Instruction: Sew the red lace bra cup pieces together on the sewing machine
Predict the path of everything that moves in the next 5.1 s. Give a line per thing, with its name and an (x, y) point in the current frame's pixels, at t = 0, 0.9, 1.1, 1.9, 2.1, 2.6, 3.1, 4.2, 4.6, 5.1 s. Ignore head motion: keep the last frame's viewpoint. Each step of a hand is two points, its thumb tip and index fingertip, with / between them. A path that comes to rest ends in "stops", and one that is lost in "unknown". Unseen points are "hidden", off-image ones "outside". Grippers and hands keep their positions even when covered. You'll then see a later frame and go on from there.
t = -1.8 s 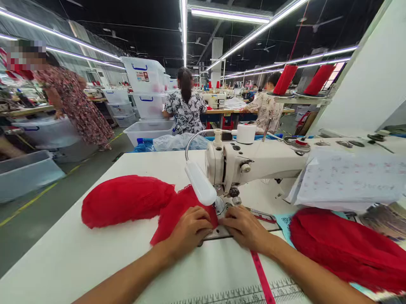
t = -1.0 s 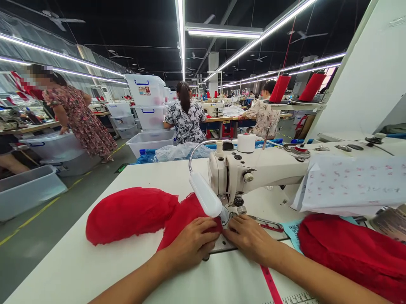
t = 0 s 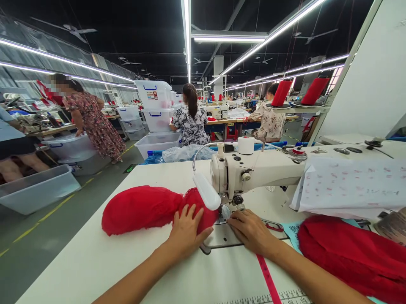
red lace bra cup piece: (199, 209) (219, 260) (216, 259) (206, 254) (201, 263) (194, 274) (199, 265) (191, 247) (188, 244) (188, 240)
left hand: (212, 230)/(205, 210) (215, 270)/(223, 232) (209, 267)/(221, 232) (180, 254)/(172, 258) (193, 252)/(193, 249) (191, 262)/(190, 255) (177, 259)/(178, 252) (172, 238)/(169, 230) (170, 232)/(167, 227) (169, 227)/(165, 223)
right hand: (233, 224)/(228, 225) (235, 227)/(227, 230) (235, 228)/(226, 230) (233, 227)/(225, 229) (226, 250)/(212, 245) (208, 274)/(201, 270) outside (232, 249)/(224, 251) (231, 252)/(220, 250) (231, 245)/(220, 246)

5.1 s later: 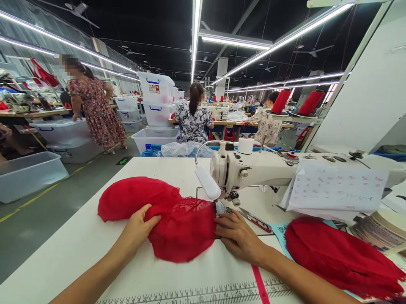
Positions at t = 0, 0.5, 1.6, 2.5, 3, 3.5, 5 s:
red lace bra cup piece: (184, 229) (182, 231) (184, 232) (190, 233) (189, 228) (196, 226) (190, 213)
left hand: (168, 215)/(163, 211) (165, 216)/(159, 214) (160, 232)/(156, 224) (180, 252)/(174, 236) (178, 249)/(174, 235) unknown
right hand: (223, 236)/(213, 236) (225, 221)/(213, 223) (227, 227)/(217, 231) (224, 220)/(215, 219) (225, 220)/(217, 222) (225, 219)/(218, 221) (223, 220)/(215, 219)

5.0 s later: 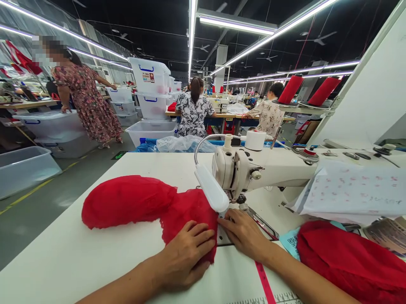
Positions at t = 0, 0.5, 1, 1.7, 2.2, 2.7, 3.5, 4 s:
red lace bra cup piece: (189, 218) (191, 212) (189, 208) (178, 225) (182, 258) (184, 268) (183, 296) (183, 291)
metal thread snips with red grip: (263, 225) (263, 225) (263, 225) (263, 225) (263, 225) (263, 225) (255, 218) (218, 245)
left hand: (207, 264)/(223, 249) (218, 247)/(224, 231) (214, 238)/(220, 224) (200, 275)/(207, 260) (207, 260)/(214, 227) (202, 231)/(206, 219) (209, 233)/(192, 234) (196, 229)/(186, 228)
right hand: (226, 225)/(217, 224) (229, 223)/(222, 224) (229, 224)/(221, 227) (228, 226)/(220, 228) (228, 225)/(226, 231) (237, 241)/(233, 249) (268, 224)/(261, 226) (216, 251)/(221, 259)

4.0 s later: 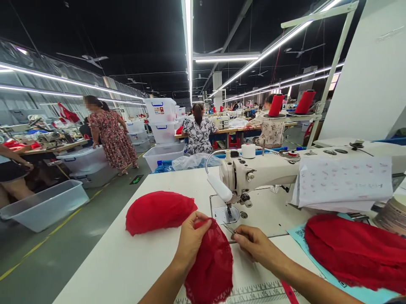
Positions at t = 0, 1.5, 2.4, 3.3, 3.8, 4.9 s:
red lace bra cup piece: (211, 263) (211, 265) (213, 265) (212, 267) (207, 270) (204, 270)
metal thread snips with red grip: (232, 231) (219, 227) (220, 228) (226, 226) (264, 224) (224, 231)
left hand: (214, 220)/(206, 222) (215, 223)/(209, 220) (219, 226)/(211, 221) (218, 226)/(212, 219) (209, 219)/(204, 224) (204, 217)/(201, 221)
right hand: (231, 234)/(237, 245) (220, 231)/(224, 242) (222, 231)/(230, 244) (227, 226)/(229, 241) (266, 227)/(270, 230) (222, 231)/(227, 244)

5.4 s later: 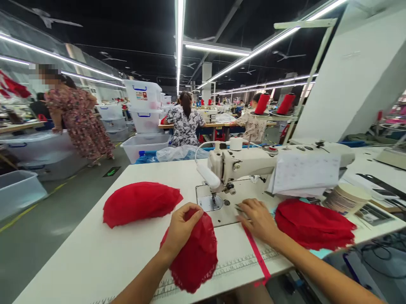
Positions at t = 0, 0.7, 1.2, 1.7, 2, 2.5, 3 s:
red lace bra cup piece: (194, 253) (274, 242) (345, 252) (341, 197) (347, 188) (355, 193) (386, 206)
metal thread snips with red grip: (242, 210) (249, 207) (254, 204) (254, 204) (254, 204) (254, 204) hidden
left hand: (203, 211)/(202, 215) (266, 201)/(254, 204) (321, 244)/(315, 246) (311, 179)/(300, 174) (317, 162)/(311, 165) (312, 168)/(315, 174) (355, 175)/(349, 188)
right hand: (237, 217)/(236, 211) (296, 215)/(288, 219) (368, 227)/(355, 232) (394, 178)/(375, 182) (401, 168)/(377, 173) outside/(393, 179) (391, 164)/(384, 176)

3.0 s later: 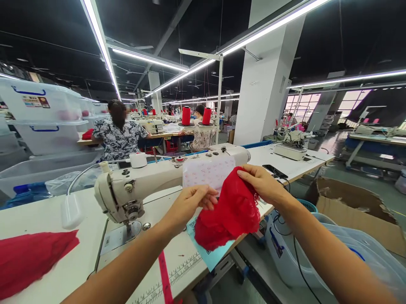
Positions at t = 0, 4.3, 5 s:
red mesh fabric piece: hidden (216, 224) (218, 203)
right hand: (236, 171)/(238, 179) (216, 228)/(216, 228) (221, 182)/(221, 186)

